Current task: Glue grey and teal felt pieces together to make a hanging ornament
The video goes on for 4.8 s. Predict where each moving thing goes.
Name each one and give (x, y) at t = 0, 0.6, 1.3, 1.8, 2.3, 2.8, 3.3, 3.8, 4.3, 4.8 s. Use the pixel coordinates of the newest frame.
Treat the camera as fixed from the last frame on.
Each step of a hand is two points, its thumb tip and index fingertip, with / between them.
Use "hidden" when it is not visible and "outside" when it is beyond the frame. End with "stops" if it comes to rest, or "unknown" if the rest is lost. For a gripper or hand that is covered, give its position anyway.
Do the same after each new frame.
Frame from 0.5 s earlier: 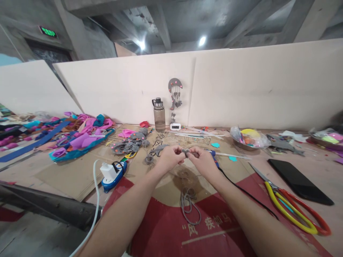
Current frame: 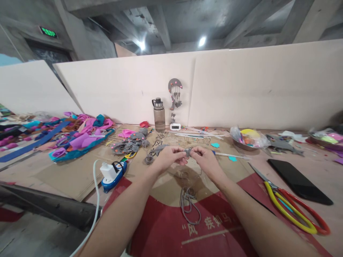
small grey felt star: (188, 151) (184, 154) (187, 153) (178, 148) (173, 144) (169, 141) (186, 149) (187, 149) (189, 149) (176, 145)
grey cord bundle: (188, 203) (188, 203) (188, 204) (188, 202) (207, 174) (193, 200) (193, 202) (193, 201) (193, 201) (192, 196)
left hand: (188, 155)/(187, 157) (182, 157)/(183, 157) (188, 158)/(186, 158) (175, 151)/(176, 151) unknown
right hand: (190, 152)/(191, 156) (189, 155)/(187, 156) (191, 154)/(191, 158) (188, 154)/(188, 159) (216, 146)/(212, 148) (187, 162)/(184, 163) (185, 154)/(188, 148) (191, 151)/(191, 151) (191, 151)/(192, 154) (191, 154)/(190, 155)

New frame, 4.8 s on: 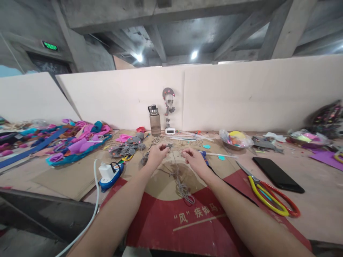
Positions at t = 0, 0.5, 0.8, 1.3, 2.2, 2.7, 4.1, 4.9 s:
red and yellow scissors: (265, 190) (265, 190) (257, 184) (231, 165) (202, 155) (202, 156) (200, 157) (199, 159)
right hand: (183, 153)/(182, 155) (245, 167)/(244, 168) (260, 185)/(261, 187) (231, 173)/(224, 158) (203, 157)/(198, 148) (203, 158)/(197, 149) (202, 160)/(195, 151) (200, 161)/(194, 153)

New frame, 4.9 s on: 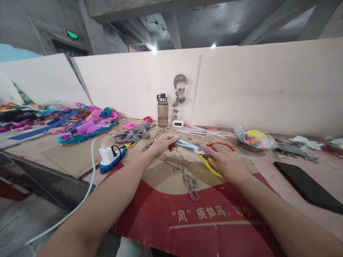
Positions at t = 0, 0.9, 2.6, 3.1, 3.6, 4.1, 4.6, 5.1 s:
small grey felt star: (176, 142) (170, 135) (182, 136) stops
red and yellow scissors: (208, 154) (202, 169) (196, 172) stops
blue hot glue gun: (202, 146) (202, 146) (216, 133) (207, 138) (205, 139) stops
left hand: (181, 137)/(176, 145) (170, 131)/(168, 137) (181, 135)/(177, 139) stops
right hand: (209, 157)/(202, 147) (204, 168)/(194, 161) (209, 147)/(210, 143) (204, 153)/(202, 149) unknown

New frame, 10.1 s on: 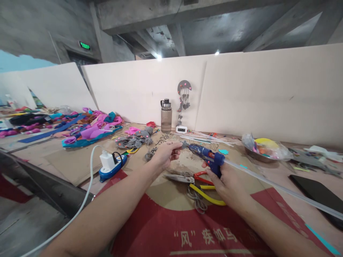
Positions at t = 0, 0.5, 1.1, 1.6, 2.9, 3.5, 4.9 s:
small grey felt star: (184, 145) (184, 146) (172, 141) (192, 142) (192, 144) (200, 151) (199, 152)
blue hot glue gun: (210, 156) (209, 156) (220, 157) (217, 162) (212, 158) stops
left hand: (182, 145)/(180, 147) (183, 145)/(181, 147) (173, 140)/(171, 143) (194, 139)/(189, 141) (193, 146)/(189, 143) (202, 151)/(197, 148) (203, 155)/(198, 149)
right hand: (208, 167)/(205, 164) (207, 168)/(204, 164) (220, 163)/(222, 165) (225, 160)/(225, 163) (207, 153)/(208, 161) (204, 152)/(202, 152) (203, 155)/(202, 160)

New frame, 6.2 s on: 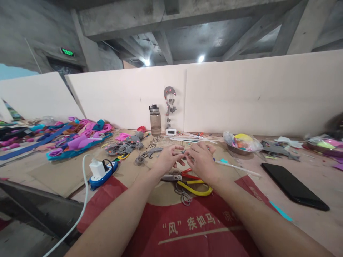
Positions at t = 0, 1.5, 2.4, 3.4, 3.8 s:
small grey felt star: (184, 152) (181, 149) (186, 153) (153, 135) (168, 140)
red and yellow scissors: (188, 181) (188, 181) (188, 181) (190, 167) (197, 159)
left hand: (187, 155)/(185, 150) (184, 152)/(181, 151) (188, 155)/(185, 157) (154, 135)/(152, 136) (168, 142)/(166, 142)
right hand: (188, 154)/(188, 158) (188, 153)/(186, 153) (193, 154)/(191, 154) (192, 170)/(182, 158) (198, 160)/(192, 152)

